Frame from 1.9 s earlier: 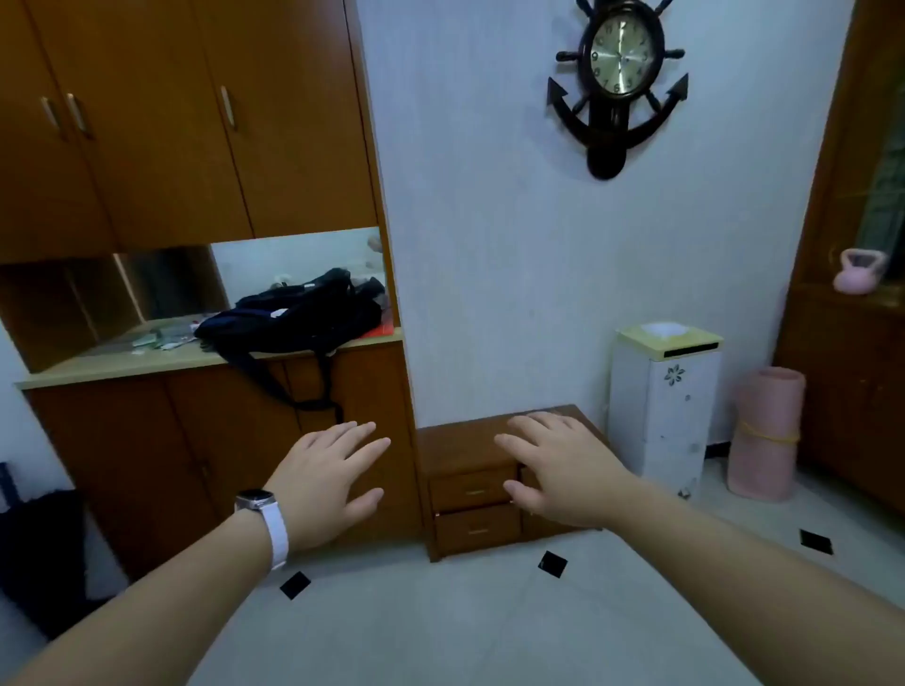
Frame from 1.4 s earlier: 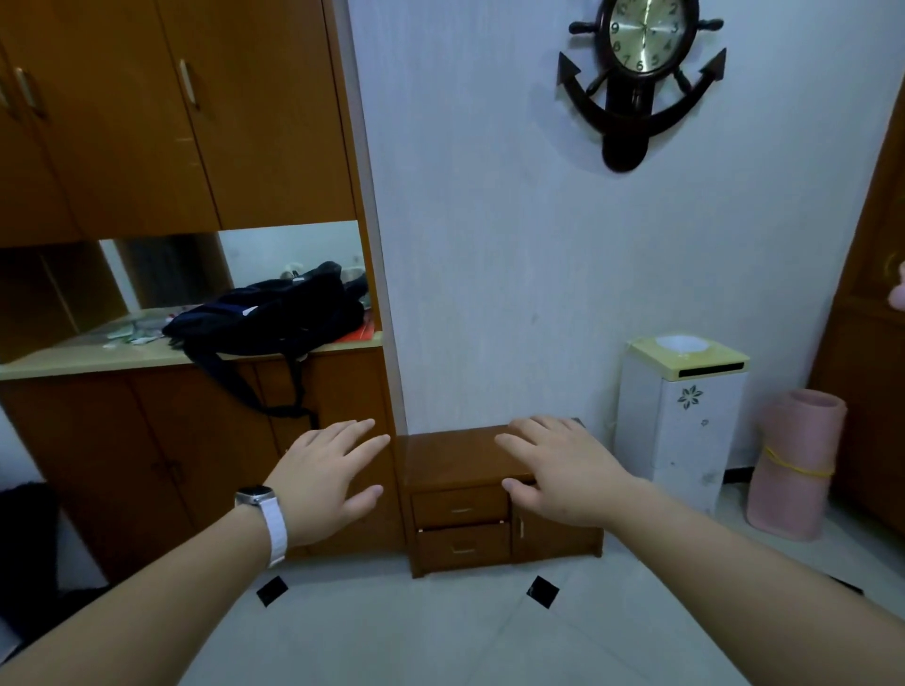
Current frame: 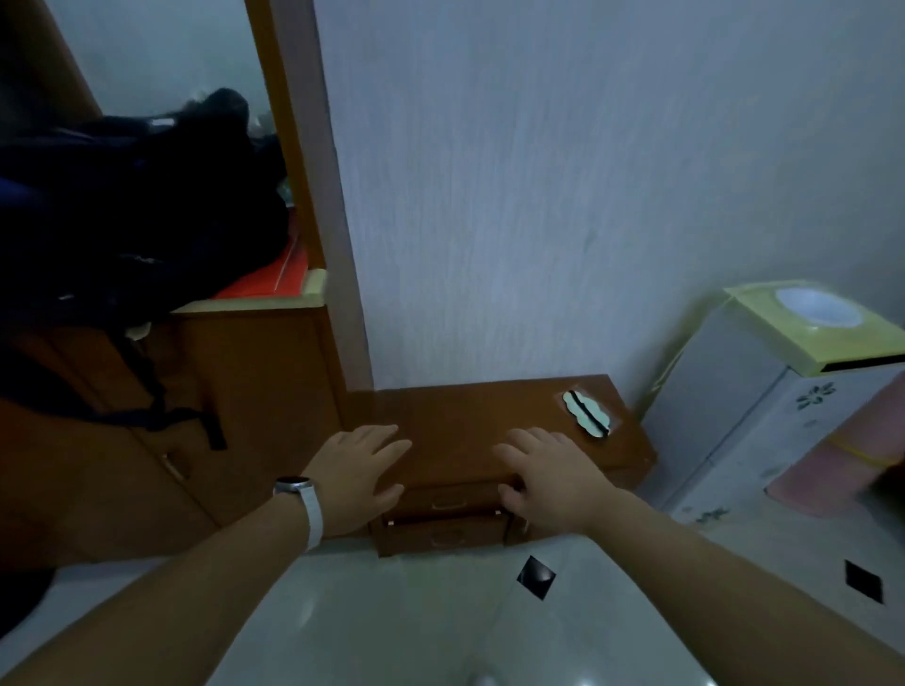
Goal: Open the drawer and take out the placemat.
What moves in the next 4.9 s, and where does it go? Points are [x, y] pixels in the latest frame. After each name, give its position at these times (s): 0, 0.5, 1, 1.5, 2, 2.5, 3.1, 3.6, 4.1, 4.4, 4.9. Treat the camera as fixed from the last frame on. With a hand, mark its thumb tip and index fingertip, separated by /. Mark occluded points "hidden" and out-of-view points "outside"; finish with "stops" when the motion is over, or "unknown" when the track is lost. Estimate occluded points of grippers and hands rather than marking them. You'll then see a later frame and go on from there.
wooden drawer with brass handle: [447, 502] [447, 502] [447, 502] [445, 496] [454, 513] [457, 546] [458, 560] stops
left hand: [402, 484]/[406, 438] [433, 467]/[431, 450] [425, 491]/[425, 464] [423, 498]/[423, 465] [428, 511]/[423, 466] [427, 508]/[423, 470] [424, 506]/[422, 469] [425, 505]/[424, 469] [423, 505]/[421, 469] [423, 506]/[420, 471] [473, 560]/[481, 542]
right hand: [499, 487]/[492, 449] [487, 469]/[483, 460] [451, 522]/[451, 506] [436, 521]/[436, 503] [438, 551]/[438, 536] [445, 592]/[443, 574] [446, 604]/[443, 584] [477, 543]/[474, 526] [510, 554]/[487, 534] [503, 554]/[483, 539] [505, 553]/[491, 541]

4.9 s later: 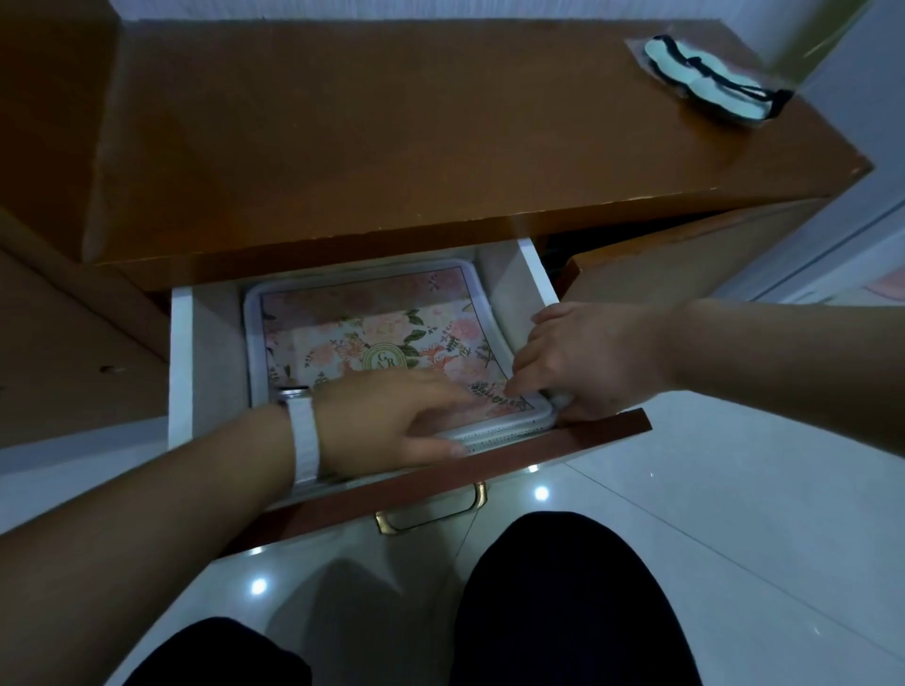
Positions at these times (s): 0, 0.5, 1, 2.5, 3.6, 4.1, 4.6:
pink floral placemat: [383, 361] [383, 361] [383, 361] [378, 351] [374, 354] [374, 357] [371, 347]
stack of floral placemats: [488, 436] [488, 436] [488, 436] [408, 456] [413, 457] [413, 458] [407, 453]
left hand: [467, 448]/[480, 397] [479, 450]/[492, 415] [487, 438]/[492, 401] [497, 390]/[493, 392] [506, 430]/[493, 420] [498, 436]/[485, 423] [489, 419]/[466, 412]
right hand: [546, 414]/[502, 390] [536, 425]/[519, 407] [537, 416]/[499, 403] [541, 415]/[498, 368] [518, 425]/[522, 390] [508, 421]/[534, 388] [500, 407]/[493, 389]

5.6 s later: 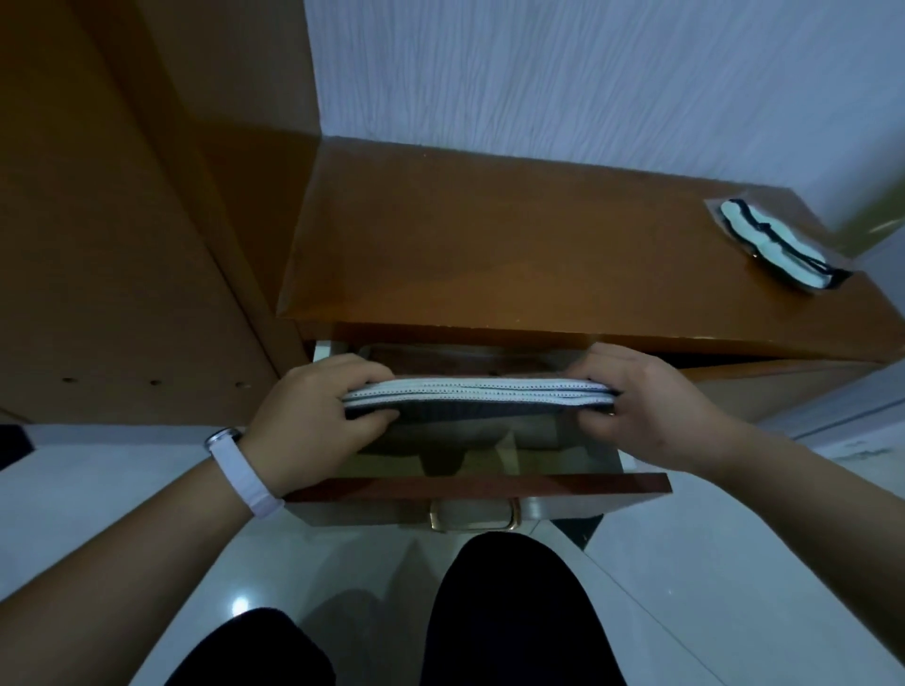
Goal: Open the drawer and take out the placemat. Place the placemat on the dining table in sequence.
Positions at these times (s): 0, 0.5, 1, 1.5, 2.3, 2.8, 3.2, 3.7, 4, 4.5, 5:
pink floral placemat: [478, 382] [652, 171] hidden hidden hidden hidden hidden hidden hidden hidden hidden
stack of floral placemats: [478, 407] [665, 234] hidden hidden hidden hidden hidden hidden hidden hidden hidden
left hand: [395, 408]/[404, 387] [452, 155]/[463, 178] unknown
right hand: [572, 415]/[556, 395] [873, 267]/[832, 234] unknown

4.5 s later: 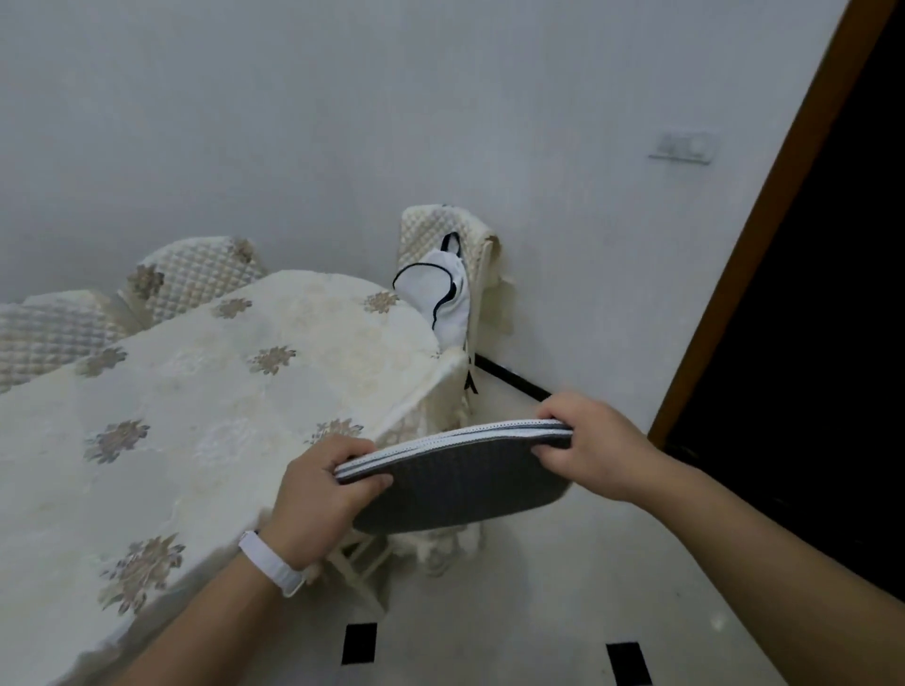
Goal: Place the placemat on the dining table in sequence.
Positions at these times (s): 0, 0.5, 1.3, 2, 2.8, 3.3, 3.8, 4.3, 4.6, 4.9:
pink floral placemat: [452, 433] [585, 352] [562, 238] [511, 214] [386, 212] [309, 226] [261, 269] [300, 299] [303, 308] [304, 306]
stack of floral placemats: [457, 481] [585, 393] [560, 261] [522, 215] [410, 206] [330, 213] [276, 245] [339, 294] [353, 305] [354, 303]
left hand: [386, 482]/[383, 461] [525, 387]/[527, 366] [525, 270]/[529, 252] [488, 221]/[487, 213] [375, 219]/[372, 209] [297, 233]/[292, 226] [260, 270]/[255, 266] [341, 325]/[332, 316] [362, 330]/[343, 330] [353, 318]/[342, 330]
right hand: [536, 448]/[534, 438] [645, 379]/[646, 368] [603, 261]/[603, 253] [544, 226]/[546, 213] [422, 204]/[420, 196] [343, 209]/[339, 204] [287, 243]/[279, 240] [346, 285]/[338, 285] [361, 293]/[349, 296] [364, 294]/[350, 300]

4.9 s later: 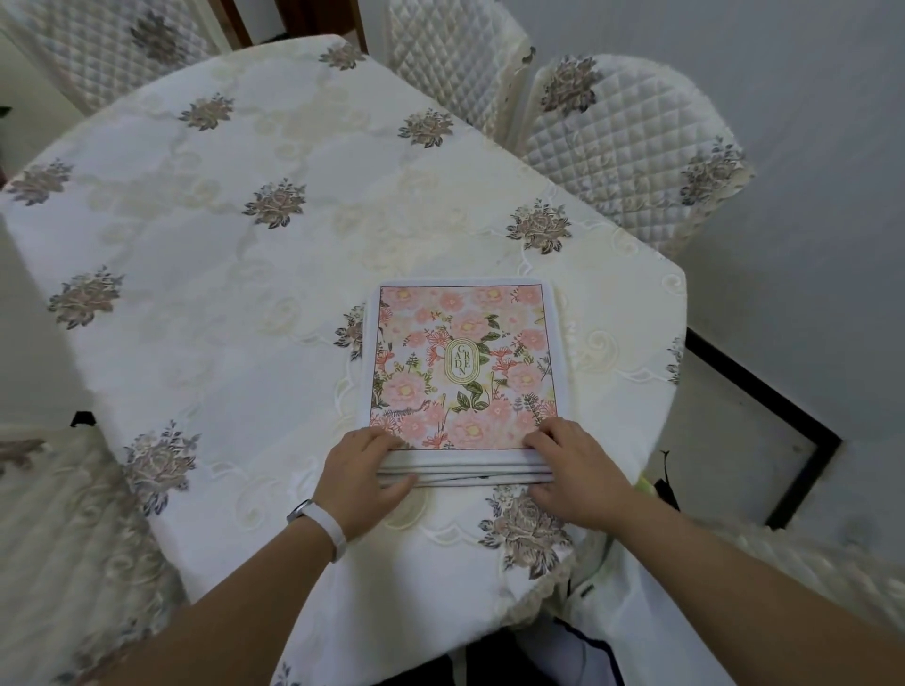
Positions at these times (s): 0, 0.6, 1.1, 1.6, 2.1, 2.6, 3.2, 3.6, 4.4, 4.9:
pink floral placemat: [461, 364] [462, 361] [458, 365] [346, 402] outside outside outside outside outside outside
left hand: [413, 477]/[401, 451] [380, 391]/[362, 368] [376, 384]/[371, 380] [244, 459]/[237, 455] outside outside outside outside outside outside
right hand: [534, 490]/[527, 452] [540, 395]/[562, 361] [544, 390]/[548, 383] [455, 398]/[454, 381] [158, 509]/[152, 486] outside outside outside outside outside

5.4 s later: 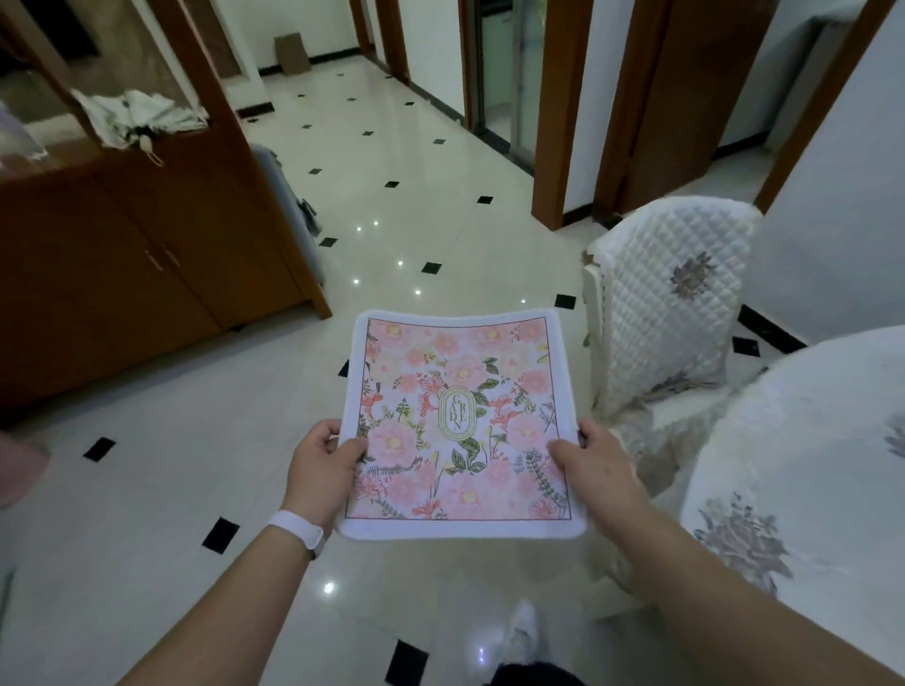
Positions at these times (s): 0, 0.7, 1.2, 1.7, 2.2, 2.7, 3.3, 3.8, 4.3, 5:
pink floral placemat: [457, 416] [616, 300] [692, 279] [761, 320] [895, 370] outside stops
left hand: [362, 442]/[362, 437] [544, 286]/[545, 283] [634, 246]/[639, 243] [708, 269]/[710, 273] [824, 312]/[828, 313] [819, 372]/[821, 375] [855, 361]/[872, 364] outside outside [816, 435]/[848, 424]
right hand: [558, 451]/[552, 441] [686, 350]/[683, 342] [726, 340]/[730, 333] [784, 387]/[786, 382] outside outside outside outside outside [860, 439]/outside

